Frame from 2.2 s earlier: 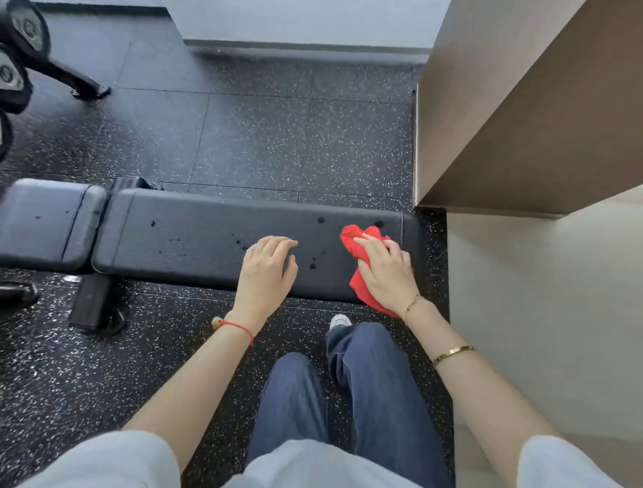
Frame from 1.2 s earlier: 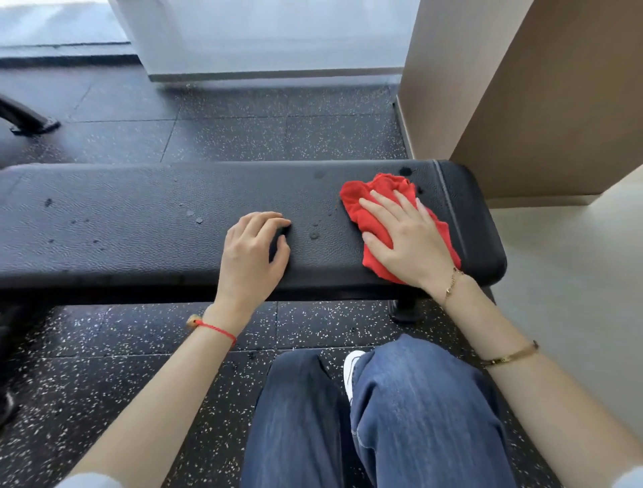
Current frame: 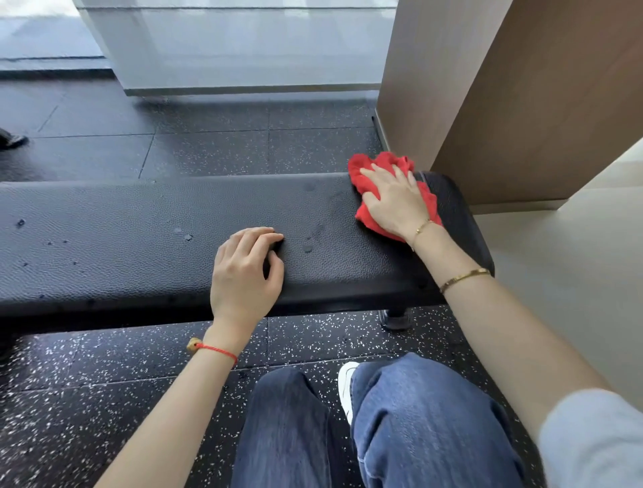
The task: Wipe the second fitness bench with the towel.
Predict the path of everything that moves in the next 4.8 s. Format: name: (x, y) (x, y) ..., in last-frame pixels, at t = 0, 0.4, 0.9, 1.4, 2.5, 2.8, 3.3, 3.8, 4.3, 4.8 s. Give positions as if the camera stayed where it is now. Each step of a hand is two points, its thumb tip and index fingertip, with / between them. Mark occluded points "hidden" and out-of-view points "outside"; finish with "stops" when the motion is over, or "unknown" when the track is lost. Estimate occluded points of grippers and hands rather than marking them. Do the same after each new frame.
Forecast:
red towel: (392, 195) (364, 193) (362, 226) (392, 230) (426, 245) (420, 214) (444, 204) (424, 250) (364, 235) (387, 210)
right hand: (367, 192)/(361, 168) (340, 194)/(332, 168) (343, 237)/(328, 206) (371, 235)/(361, 204) (403, 250)/(397, 217) (390, 214)/(387, 184) (420, 199)/(422, 175) (402, 257)/(391, 225) (340, 248)/(326, 216) (358, 213)/(350, 185)

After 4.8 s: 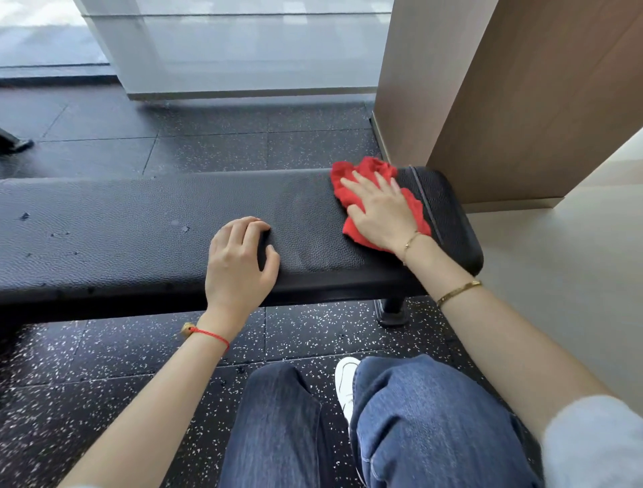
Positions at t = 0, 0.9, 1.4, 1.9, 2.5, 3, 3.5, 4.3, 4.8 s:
red towel: (378, 202) (427, 239) (350, 201) (342, 193) (346, 218) (314, 191) (295, 199) (257, 208) (245, 222)
left hand: (267, 247)/(263, 232) (266, 246)/(262, 231) (266, 247)/(262, 233) (247, 251)/(244, 235) (246, 253)/(244, 236) (247, 251)/(245, 234) (244, 251)/(243, 229) (111, 247)/(116, 229) (109, 256)/(120, 243)
right hand: (350, 205)/(342, 179) (406, 245)/(397, 215) (324, 208)/(314, 181) (316, 196)/(307, 171) (318, 222)/(310, 193) (286, 194)/(277, 168) (277, 210)/(257, 185) (227, 207)/(229, 179) (218, 220)/(221, 191)

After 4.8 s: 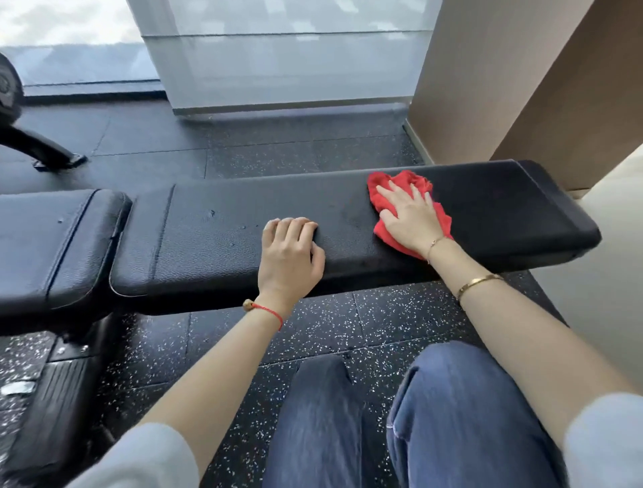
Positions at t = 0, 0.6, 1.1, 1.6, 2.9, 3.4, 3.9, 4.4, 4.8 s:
red towel: (407, 211) (394, 196) (408, 212) (399, 233) (485, 230) (444, 245) (411, 248) (403, 206) (429, 212)
right hand: (384, 211)/(378, 187) (373, 196)/(365, 173) (389, 216)/(379, 191) (383, 244)/(366, 215) (464, 225)/(463, 203) (430, 255)/(428, 227) (394, 264)/(390, 234) (374, 208)/(373, 181) (412, 212)/(404, 188)

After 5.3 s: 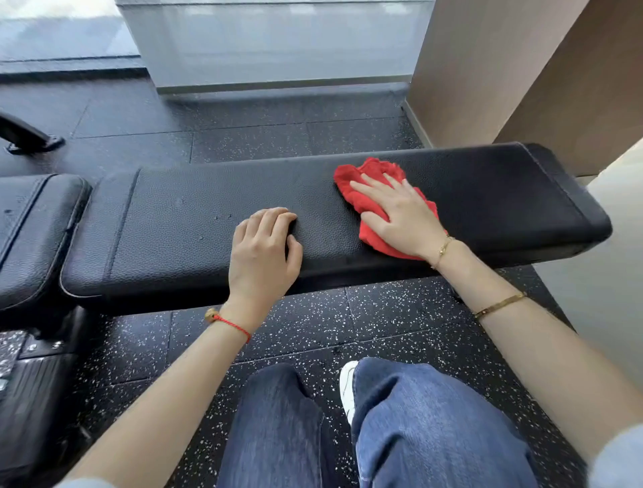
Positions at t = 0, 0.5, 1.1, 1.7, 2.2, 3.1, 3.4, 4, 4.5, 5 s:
red towel: (384, 206) (350, 213) (307, 197) (269, 205) (278, 216) (311, 217) (237, 240) (334, 195) (343, 180) (311, 207)
left hand: (288, 237)/(288, 220) (287, 239)/(288, 223) (170, 233)/(172, 218) (169, 237)/(176, 223) stops
right hand: (364, 213)/(353, 182) (326, 224)/(310, 191) (281, 203)/(266, 178) (242, 215)/(225, 188) (252, 228)/(231, 200) (281, 222)/(274, 192) (203, 260)/(193, 223) (302, 195)/(300, 166) (318, 179)/(310, 155) (299, 221)/(275, 195)

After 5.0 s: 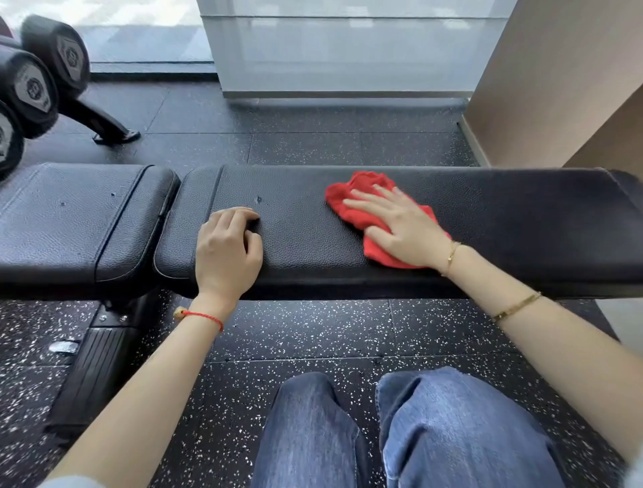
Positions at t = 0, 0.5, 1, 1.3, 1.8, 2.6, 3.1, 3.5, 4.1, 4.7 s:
red towel: (383, 217) (377, 236) (411, 212) (455, 227) (431, 226) (493, 215) (468, 244) (502, 223) (472, 218) (483, 203)
left hand: (248, 234)/(253, 221) (254, 233)/(254, 222) (331, 238)/(325, 218) (329, 239)/(324, 217) (328, 239)/(324, 217) (328, 238)/(325, 217) (328, 240)/(325, 218) (380, 238)/(380, 224) stops
right hand: (370, 229)/(348, 202) (357, 249)/(337, 218) (384, 216)/(373, 187) (433, 230)/(419, 201) (410, 236)/(391, 206) (471, 210)/(464, 185) (446, 252)/(432, 220) (471, 219)/(466, 192) (444, 224)/(435, 193) (453, 200)/(447, 174)

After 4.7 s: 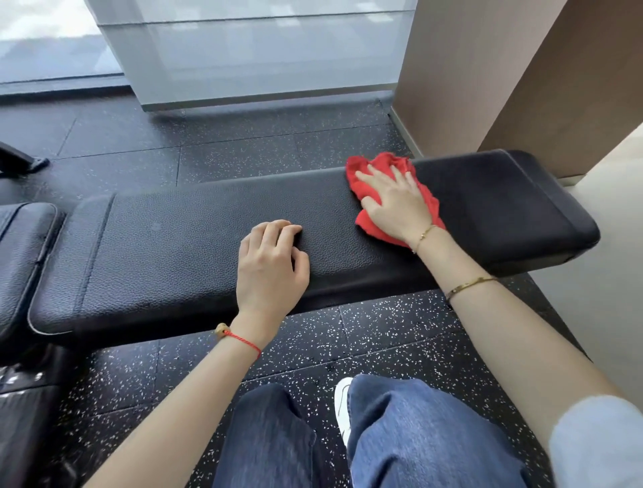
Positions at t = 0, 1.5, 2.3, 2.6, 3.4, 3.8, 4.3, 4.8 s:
red towel: (393, 197) (178, 242) (186, 215) (171, 215) (125, 277) (154, 220) (200, 209) (250, 258)
left hand: (291, 251)/(292, 233) (98, 282)/(104, 260) (104, 283)/(106, 258) (110, 282)/(107, 259) (53, 287)/(64, 260) stops
right hand: (364, 198)/(356, 172) (155, 257)/(127, 237) (158, 228)/(135, 205) (141, 225)/(123, 202) (98, 293)/(95, 253) (123, 226)/(118, 197) (165, 206)/(169, 179) (222, 256)/(234, 222)

